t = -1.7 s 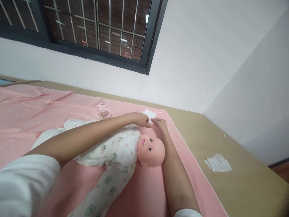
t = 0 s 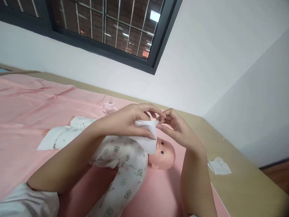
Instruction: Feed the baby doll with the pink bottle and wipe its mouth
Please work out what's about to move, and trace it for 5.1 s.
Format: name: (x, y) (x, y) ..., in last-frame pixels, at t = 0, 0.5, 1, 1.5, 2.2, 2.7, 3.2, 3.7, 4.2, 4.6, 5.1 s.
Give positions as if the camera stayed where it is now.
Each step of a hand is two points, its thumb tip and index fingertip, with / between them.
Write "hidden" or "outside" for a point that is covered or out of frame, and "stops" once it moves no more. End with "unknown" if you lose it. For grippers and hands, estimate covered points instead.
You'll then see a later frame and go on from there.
white tissue: (147, 135) (141, 138) (144, 144) (148, 147) (147, 146) (147, 144) (147, 142) (148, 141) (148, 141) (149, 140) (150, 144)
left hand: (154, 135)/(152, 136) (149, 137)/(138, 132) (148, 142)/(141, 138) (150, 145)/(145, 145) (150, 143)/(146, 145) (150, 141)/(144, 141) (149, 137)/(143, 137) (148, 136)/(144, 136) (140, 133)/(147, 139) (139, 131)/(150, 138) (139, 136)/(152, 146)
right hand: (158, 124)/(162, 121) (161, 118)/(164, 120) (158, 127)/(161, 126) (160, 128)/(158, 127) stops

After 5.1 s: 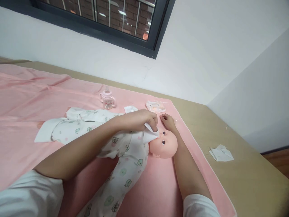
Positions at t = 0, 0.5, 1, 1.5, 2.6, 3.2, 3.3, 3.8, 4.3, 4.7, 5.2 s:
white tissue: (150, 134) (151, 134) (152, 132) (149, 129) (147, 132) (147, 129) (147, 129) (149, 128) (150, 128) (150, 129) (153, 133)
left hand: (139, 126)/(153, 136) (138, 126)/(148, 136) (137, 125)/(147, 132) (139, 121)/(152, 130) (140, 125)/(144, 132) (140, 123)/(143, 126) (141, 123)/(143, 125) (143, 123)/(144, 125) (145, 122)/(147, 128) (142, 123)/(148, 129) (143, 125)/(155, 135)

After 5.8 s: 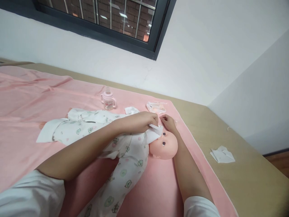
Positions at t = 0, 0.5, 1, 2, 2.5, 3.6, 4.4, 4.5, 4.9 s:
white tissue: (154, 133) (154, 132) (147, 109) (167, 118) (158, 99) (157, 106) stops
left hand: (145, 126)/(149, 132) (144, 124)/(149, 131) (141, 111)/(151, 115) (110, 91)/(111, 90) (103, 89)/(101, 90) (107, 96)/(105, 96) (108, 95)/(106, 93) (107, 95)/(107, 95) (111, 97)/(109, 96)
right hand: (163, 119)/(160, 118) (162, 119)/(160, 118) (157, 109)/(154, 103) (170, 110)/(169, 106) (163, 100)/(163, 95) (173, 114)/(173, 115) (176, 115)/(174, 122) (181, 110)/(178, 112) (170, 123)/(183, 117)

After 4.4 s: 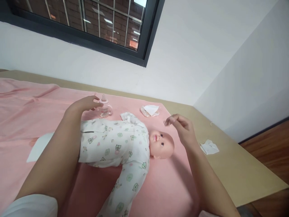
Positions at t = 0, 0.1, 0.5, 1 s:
clear bottle cap: (166, 125) (166, 125) (166, 125) (170, 118)
right hand: (170, 118)/(169, 124) (173, 112)/(170, 114) (163, 124)/(174, 118) (166, 114)/(168, 113)

